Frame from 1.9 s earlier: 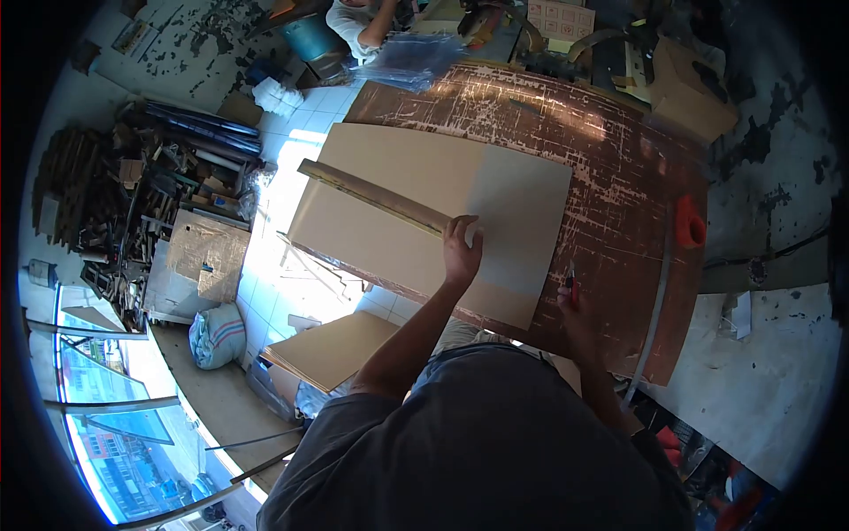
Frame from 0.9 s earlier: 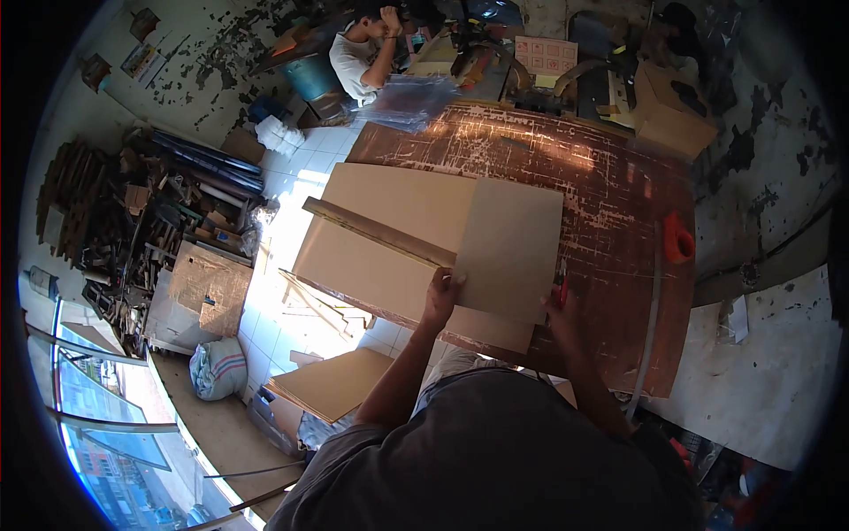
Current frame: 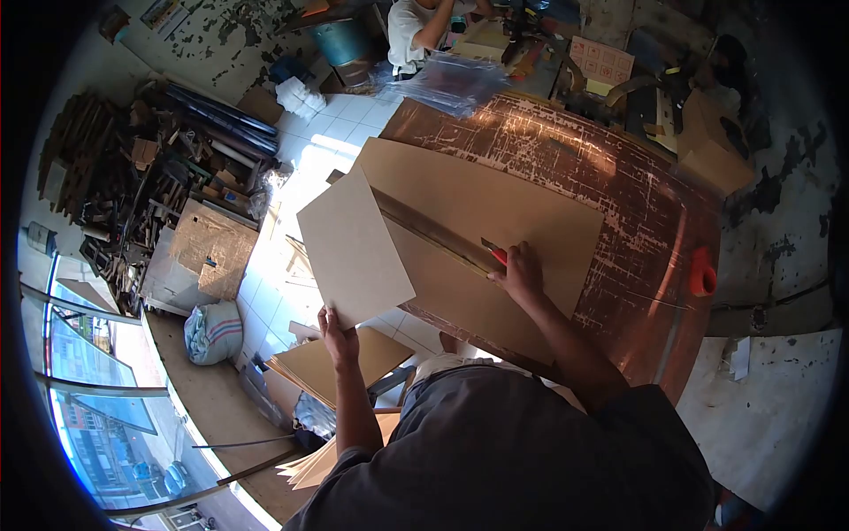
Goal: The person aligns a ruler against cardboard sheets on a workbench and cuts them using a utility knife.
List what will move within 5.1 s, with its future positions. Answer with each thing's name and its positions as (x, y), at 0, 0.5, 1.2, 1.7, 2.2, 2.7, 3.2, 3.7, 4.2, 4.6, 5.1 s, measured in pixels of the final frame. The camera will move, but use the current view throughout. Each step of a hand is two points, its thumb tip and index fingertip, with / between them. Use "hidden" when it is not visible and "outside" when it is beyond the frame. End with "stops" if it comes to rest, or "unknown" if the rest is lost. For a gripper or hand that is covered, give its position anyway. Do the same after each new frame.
small grey cardboard sheet: (354, 248) (356, 252) (394, 234) (450, 224) stops
long wooden ruler: (419, 226) (397, 209) (526, 249) (607, 248) (574, 216) stops
red utility knife: (496, 252) (489, 250) (622, 325) (645, 344) (605, 268) (508, 182) (512, 180) (513, 179) (519, 178) (522, 174) (525, 173)
left hand: (329, 309)/(330, 304) (317, 299)/(318, 296) (344, 268)/(350, 272) (395, 235)/(396, 241) (406, 238)/(399, 237) (403, 222)/(396, 215) (449, 164)/(440, 153) (448, 162)/(440, 154) (447, 161)/(441, 152) (448, 162)/(441, 154) (443, 191)/(439, 168)
right hand: (493, 271)/(510, 255) (484, 280)/(502, 254) (605, 322)/(619, 320) (636, 338)/(648, 343) (599, 265)/(608, 265) (509, 186)/(514, 171) (510, 183)/(516, 172) (511, 181)/(519, 173) stops

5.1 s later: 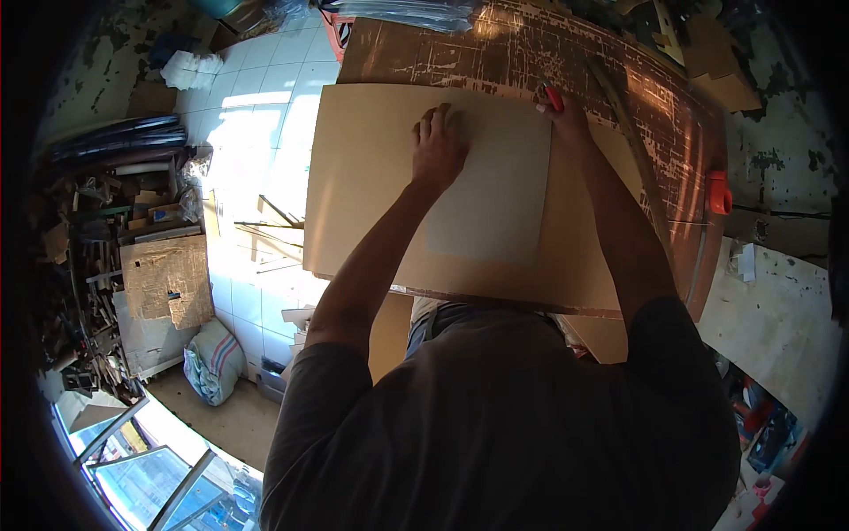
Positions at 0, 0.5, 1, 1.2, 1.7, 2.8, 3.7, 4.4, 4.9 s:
small grey cardboard sheet: (492, 177) (493, 175) (493, 175) (493, 175) (493, 175) (493, 175) (501, 178) (481, 176) (372, 160)
red utility knife: (553, 98) (584, 97) (519, 289) (472, 273) (469, 260) (475, 260) (596, 232) (554, 170) (444, 144)
left hand: (470, 143)/(457, 111) (496, 225)/(490, 171) (484, 249)/(495, 172) (483, 246)/(495, 172) (485, 244)/(494, 171) (484, 246)/(494, 172) (473, 192)/(454, 165) (425, 208)/(408, 196) (327, 191)/(312, 184)
right hand: (536, 106)/(545, 103) (566, 97)/(567, 101) (524, 293)/(508, 274) (489, 275)/(457, 265) (492, 267)/(461, 251) (497, 269)/(470, 254) (590, 241)/(587, 244) (543, 174)/(533, 175) (434, 149)/(432, 152)

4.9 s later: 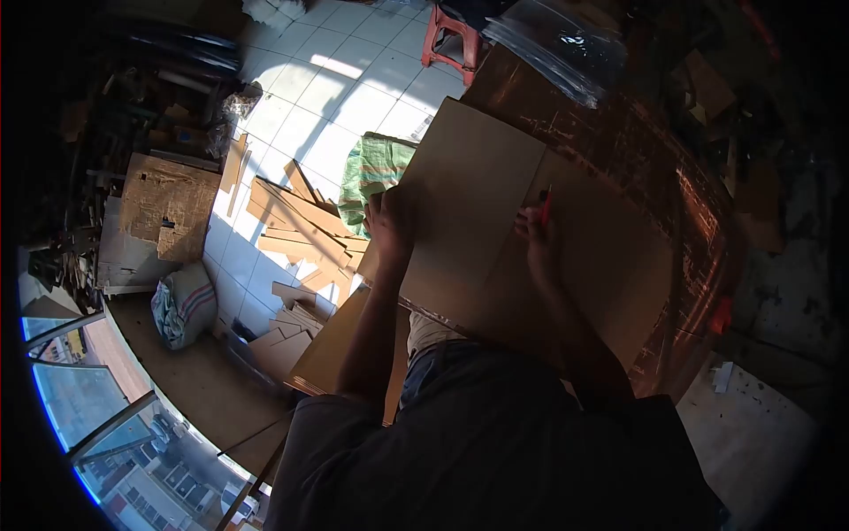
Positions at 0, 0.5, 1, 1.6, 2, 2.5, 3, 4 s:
red utility knife: (545, 210) (545, 149) (541, 152) (541, 146) (542, 146) (544, 145) (544, 142) (548, 136)
left hand: (411, 203)/(399, 190) (435, 123)/(426, 109) (456, 102)/(449, 95) (450, 102)/(448, 97) (449, 102)/(451, 99) (446, 100)/(449, 97) (447, 103)/(449, 100) (429, 161)/(418, 159)
right hand: (537, 211)/(529, 210) (544, 147)/(553, 137) (539, 159)/(551, 140) (537, 149)/(549, 135) (536, 147)/(551, 135) (531, 146)/(550, 136) (536, 145)/(551, 139) (535, 147)/(545, 134)

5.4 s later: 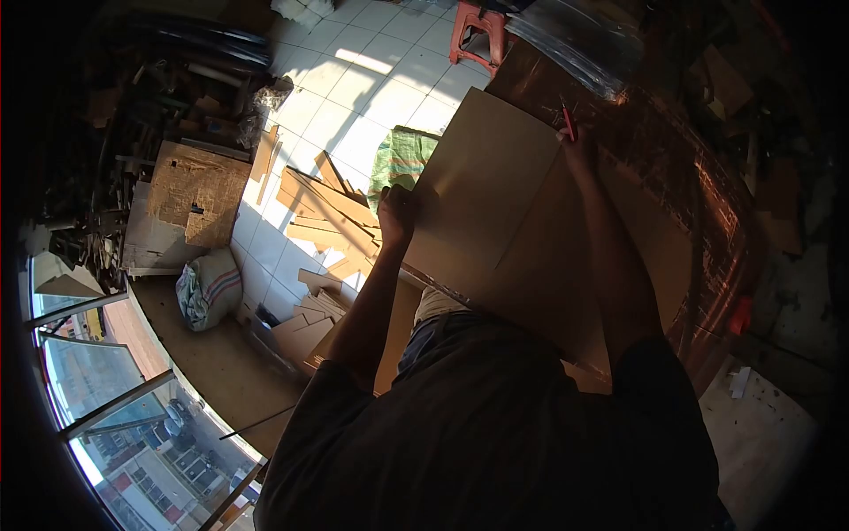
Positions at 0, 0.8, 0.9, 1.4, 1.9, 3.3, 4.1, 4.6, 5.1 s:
red utility knife: (568, 123) (573, 123) (573, 124) (490, 239) (413, 235) (410, 227) (408, 230) (412, 228) (421, 232)
left hand: (415, 199)/(408, 200) (422, 196)/(408, 198) (420, 195)/(408, 195) (429, 197)/(422, 196) (430, 200)/(421, 189) (430, 200)/(422, 188) (429, 198)/(418, 191) (429, 200)/(422, 190) (430, 200)/(425, 195)
right hand: (556, 134)/(563, 130) (557, 134)/(566, 131) (556, 134)/(565, 131) (488, 241)/(488, 228) (433, 249)/(406, 225) (428, 246)/(407, 221) (426, 246)/(405, 224) (426, 243)/(407, 221) (436, 251)/(418, 225)

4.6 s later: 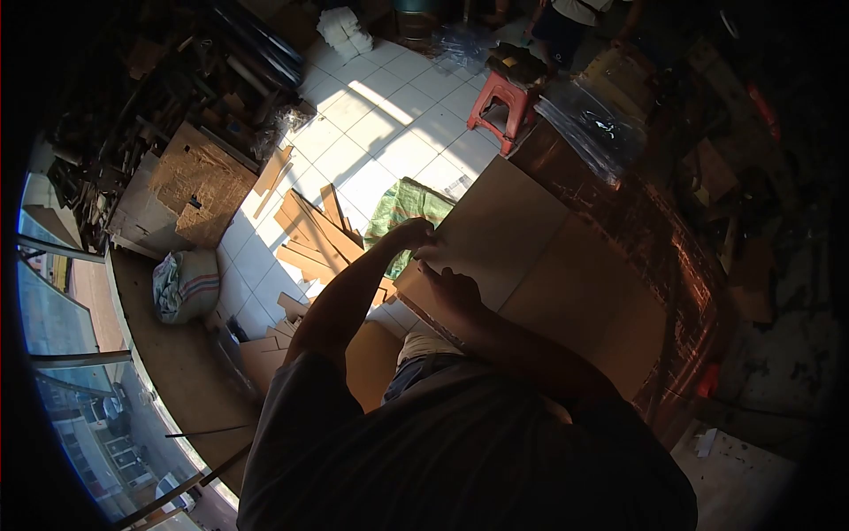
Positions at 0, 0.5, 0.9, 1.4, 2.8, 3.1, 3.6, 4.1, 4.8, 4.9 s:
red utility knife: (426, 268) (434, 273) (437, 275) (438, 277) (426, 269) (427, 270) (435, 273) (448, 310) (578, 354) (587, 362)
right hand: (436, 284)/(422, 261) (445, 292)/(432, 267) (448, 292)/(435, 269) (449, 296)/(433, 272) (437, 289)/(424, 263) (435, 286)/(425, 261) (444, 294)/(436, 268) (460, 327)/(445, 299) (579, 364)/(586, 357) (587, 371)/(594, 363)

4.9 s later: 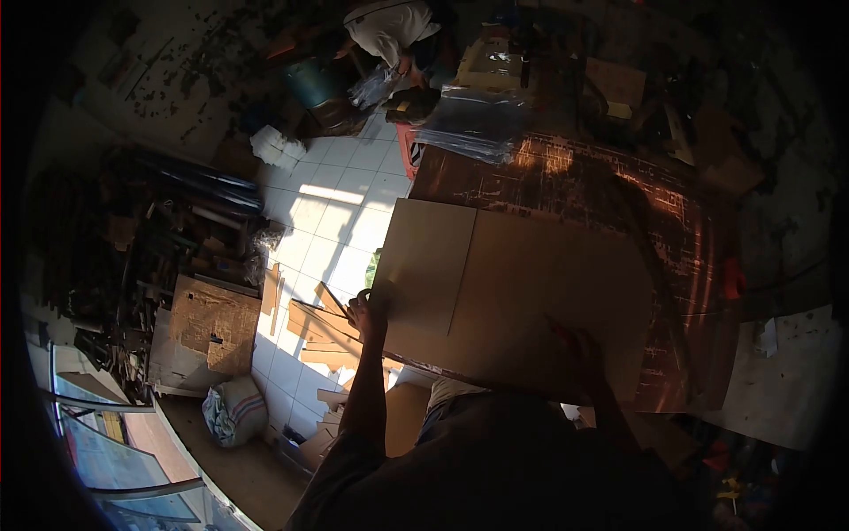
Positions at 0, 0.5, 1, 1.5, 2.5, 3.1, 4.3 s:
small grey cardboard sheet: (424, 265) (425, 264) (422, 265) (416, 265) (504, 294) (622, 306) (684, 257)
red utility knife: (562, 335) (614, 349) (647, 352) (640, 343) (690, 333) (688, 321) (692, 330)
left hand: (389, 302)/(367, 291) (406, 304)/(371, 290) (410, 307)/(368, 291) (402, 309)/(362, 300) (455, 352)/(461, 352) (583, 360)/(581, 359) (551, 379)/(548, 377)
right hand: (566, 343)/(572, 332) (618, 357)/(620, 348) (646, 360)/(650, 348) (641, 352)/(644, 341) (681, 334)/(676, 335) (671, 328)/(675, 326) (683, 338)/(694, 327)

